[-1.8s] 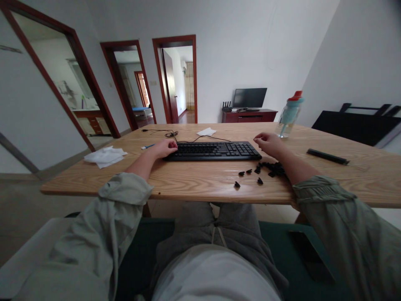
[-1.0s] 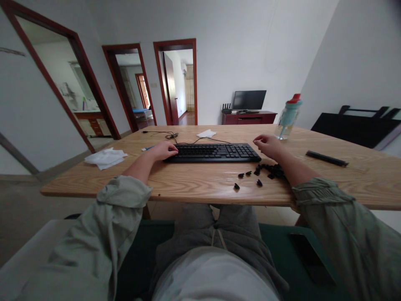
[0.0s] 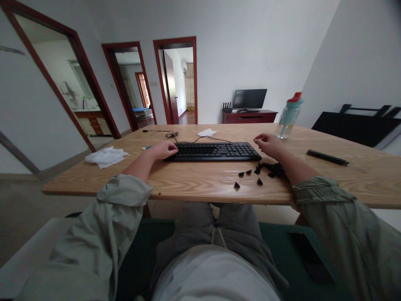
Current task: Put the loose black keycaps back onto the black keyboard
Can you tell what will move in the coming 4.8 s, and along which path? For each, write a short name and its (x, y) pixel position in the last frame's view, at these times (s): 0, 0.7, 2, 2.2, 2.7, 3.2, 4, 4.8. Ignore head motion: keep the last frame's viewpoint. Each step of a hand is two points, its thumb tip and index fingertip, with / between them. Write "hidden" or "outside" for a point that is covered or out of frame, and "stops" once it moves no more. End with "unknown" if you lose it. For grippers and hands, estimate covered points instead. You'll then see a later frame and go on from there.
black keycap: (237, 185) (237, 185) (237, 185) (237, 185) (237, 185) (237, 185) (225, 163) (178, 140)
left hand: (178, 151)/(178, 152) (176, 154)/(177, 153) (167, 157)/(179, 154) (170, 156)/(178, 154) (173, 153)/(179, 150) (172, 154)/(178, 153) (224, 168)/(229, 167) (182, 144)/(180, 139)
right hand: (255, 141)/(254, 143) (254, 141)/(254, 143) (258, 135)/(257, 136) (258, 136)/(257, 137) (261, 135)/(261, 136) (261, 135)/(261, 137) (259, 135)/(259, 138) (259, 138)/(259, 139)

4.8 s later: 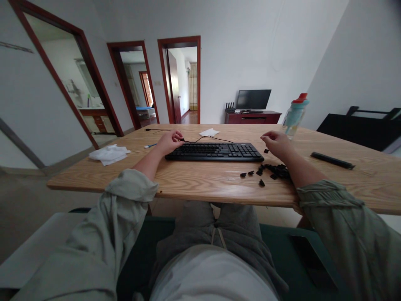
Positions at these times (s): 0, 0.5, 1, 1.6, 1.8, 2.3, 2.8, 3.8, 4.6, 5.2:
black keycap: (180, 139) (187, 147) hidden hidden hidden hidden hidden (215, 146) hidden hidden
left hand: (184, 143)/(182, 138) (186, 150)/(188, 149) (178, 152)/(187, 150) (183, 154)/(185, 152) (184, 152)/(186, 150) (194, 147)/(193, 146) (218, 147)/(218, 147) (213, 148)/(218, 146) stops

